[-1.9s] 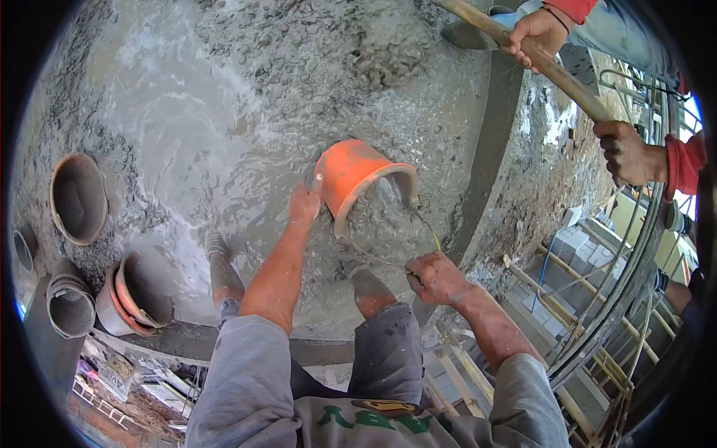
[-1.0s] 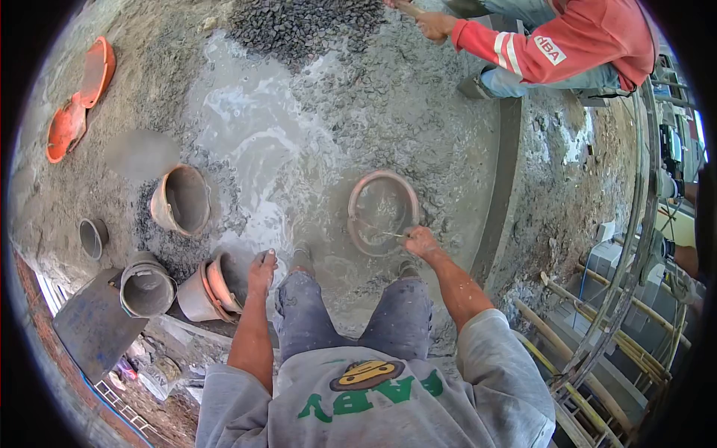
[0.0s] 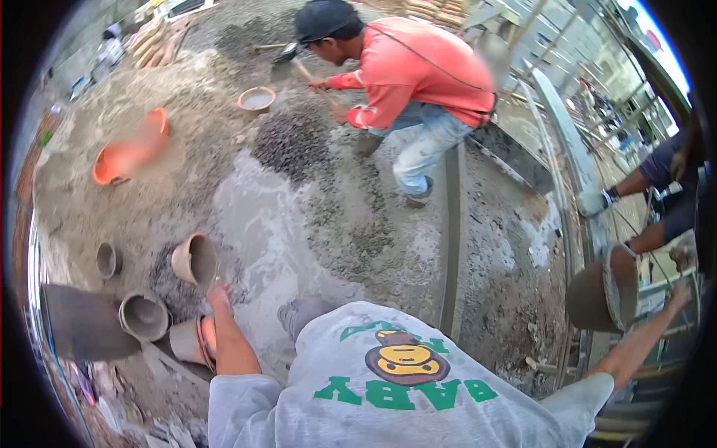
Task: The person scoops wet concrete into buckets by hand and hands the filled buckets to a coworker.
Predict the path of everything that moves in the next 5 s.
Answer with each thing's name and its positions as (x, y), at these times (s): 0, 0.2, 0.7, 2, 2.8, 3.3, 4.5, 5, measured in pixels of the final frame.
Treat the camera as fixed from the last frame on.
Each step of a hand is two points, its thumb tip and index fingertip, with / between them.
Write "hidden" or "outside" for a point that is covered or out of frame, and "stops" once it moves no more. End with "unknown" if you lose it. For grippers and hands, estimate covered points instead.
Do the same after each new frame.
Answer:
cement-stained orange bucket: (195, 260) (195, 260) (195, 260) (261, 282) (349, 294) (378, 292) (511, 293) (617, 290)
left hand: (218, 278)/(224, 281) (231, 333)/(238, 337) (217, 319)/(210, 327) (231, 268)/(235, 278) (326, 273)/(328, 280) (331, 286)/(325, 288) (276, 221)/(275, 228) (250, 297)/(252, 303)
right hand: (680, 270)/(676, 274) (641, 203)/(642, 205) (311, 275)/(316, 272) (280, 273)/(284, 279) (396, 297)/(399, 304) (389, 297)/(392, 301) (582, 278)/(586, 273) (658, 264)/(657, 265)

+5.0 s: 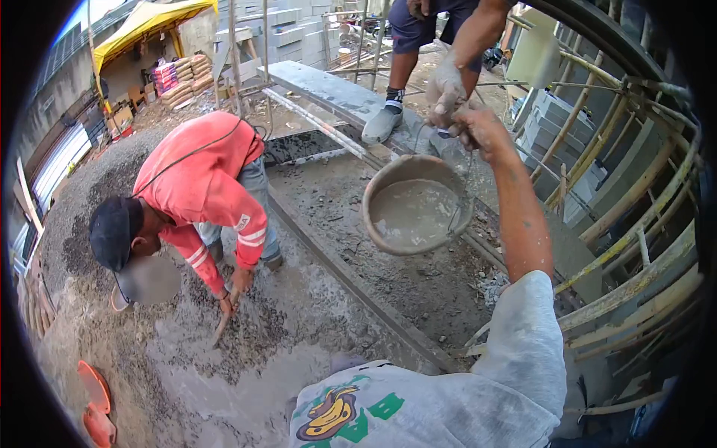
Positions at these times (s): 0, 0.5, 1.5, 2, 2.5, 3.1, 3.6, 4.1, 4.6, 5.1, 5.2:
cement-stained orange bucket: outside outside outside (256, 422) (285, 426) (324, 394) (323, 380) (319, 383) (364, 322) hidden hidden
left hand: (229, 443)/(236, 445) (281, 447)/outside outside (214, 432)/(221, 437) (261, 435)/(270, 441) (303, 404)/(313, 405) (291, 409)/(295, 412) outside (213, 434)/(216, 432) outside outside
right hand: (456, 115)/(457, 116) (333, 246)/(336, 239) outside/(263, 442) (255, 430)/(258, 426) (295, 414)/(307, 415) (348, 359)/(359, 361) (333, 380)/(336, 379) (322, 371)/(325, 367) (434, 210)/(436, 209) (425, 88)/(446, 87) (351, 145)/(373, 127)

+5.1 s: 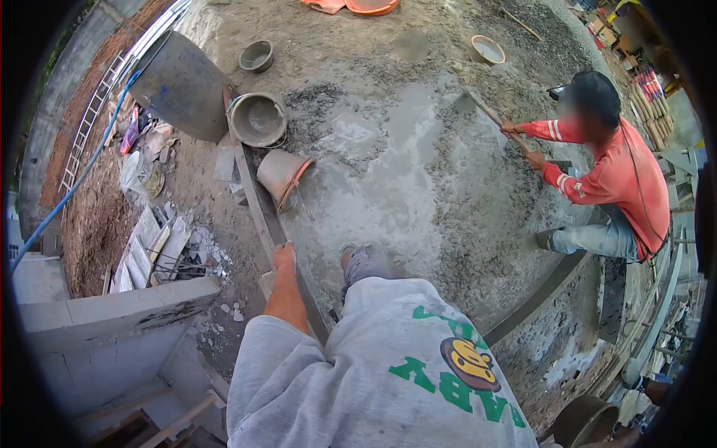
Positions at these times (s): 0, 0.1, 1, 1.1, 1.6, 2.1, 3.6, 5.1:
orange bucket with yellow-taped handle: (290, 179) (290, 179) (302, 170) (328, 168) (415, 176) (420, 188) (406, 223) (618, 431)
cement-coated faded orange bucket: (274, 172) (274, 172) (280, 169) (307, 172) (376, 199) (381, 210) (317, 171) (317, 171)
left hand: (289, 242)/(288, 247) (297, 259)/(296, 263) (306, 159)/(309, 164) (320, 147)/(324, 152) (359, 174)/(361, 183) (390, 195)/(377, 200) (412, 204)/(399, 205) (457, 183)/(449, 183)

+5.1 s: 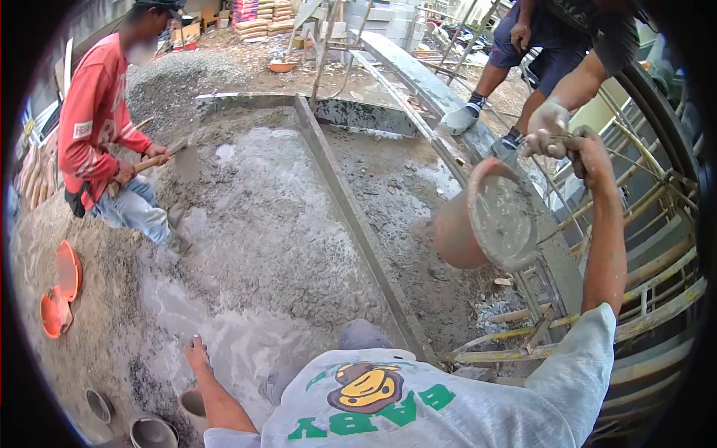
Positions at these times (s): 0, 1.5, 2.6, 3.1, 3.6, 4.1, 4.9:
cement-coated faded orange bucket: (196, 408) (198, 396) (284, 319) (281, 316) (268, 324) (282, 337) (447, 246)
left hand: (196, 335)/(198, 337) (196, 425)/(205, 427) (262, 323)/(267, 331) (268, 335)/(267, 339) (212, 390)/(218, 394) (238, 372)/(242, 376) (203, 323)/(206, 324)
right hand: (569, 141)/(574, 141) (226, 397)/(221, 396) (324, 322)/(326, 324) (303, 330)/(306, 329) (276, 347)/(287, 344) (288, 337)/(302, 344) (523, 177)/(526, 178)

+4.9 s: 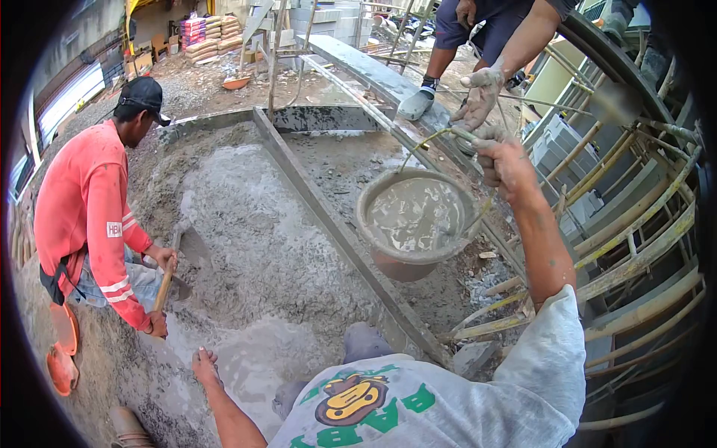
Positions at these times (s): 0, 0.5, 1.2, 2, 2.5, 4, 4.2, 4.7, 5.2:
cement-coated faded orange bucket: (413, 222) (465, 146) hidden hidden hidden hidden hidden hidden hidden
gray cement-coated bucket: outside outside outside (190, 446) (238, 360) (305, 329) (310, 328) (291, 340) (296, 333)
left hand: (200, 348)/(204, 348) outside outside (191, 441)/(197, 439) (225, 412)/(232, 411) (285, 333)/(284, 340) (293, 333)/(295, 341) (255, 390)/(260, 396) (207, 408)/(212, 410)
right hand: (477, 143)/(481, 143) (509, 68)/(506, 74) (245, 400)/(248, 396) (245, 402)/(244, 394) (250, 381)/(255, 376) (344, 315)/(347, 317) (348, 316)/(350, 317) (309, 346)/(312, 347) (317, 321)/(318, 319)

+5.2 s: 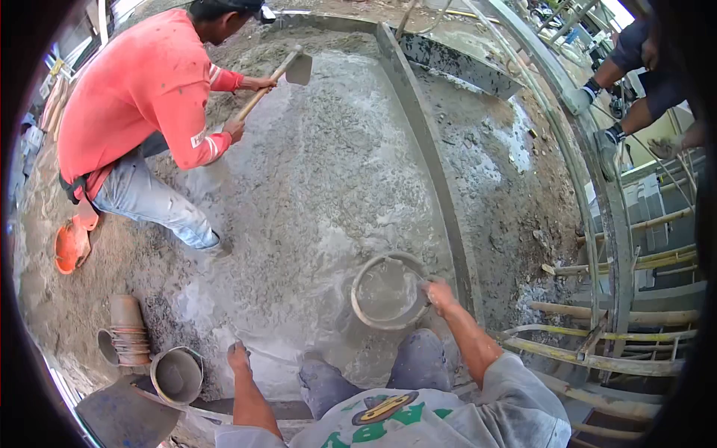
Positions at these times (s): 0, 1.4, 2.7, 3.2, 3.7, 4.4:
orange bucket with green handle grip: (177, 375) (177, 375) (258, 332) (289, 335) (220, 356) (249, 302)
gray cement-coated bucket: (166, 385) (166, 385) (245, 347) (269, 344) (231, 391) (231, 391)
left hand: (235, 339)/(239, 341) (285, 405)/(288, 408) (237, 361)/(236, 364) (249, 363)/(249, 363) (202, 366)/(198, 363) (233, 309)/(216, 316)
right hand: (416, 283)/(415, 279) (477, 220)/(479, 213) (300, 313)/(299, 287) (311, 301)/(316, 298) (220, 339)/(225, 340) (283, 296)/(286, 299)

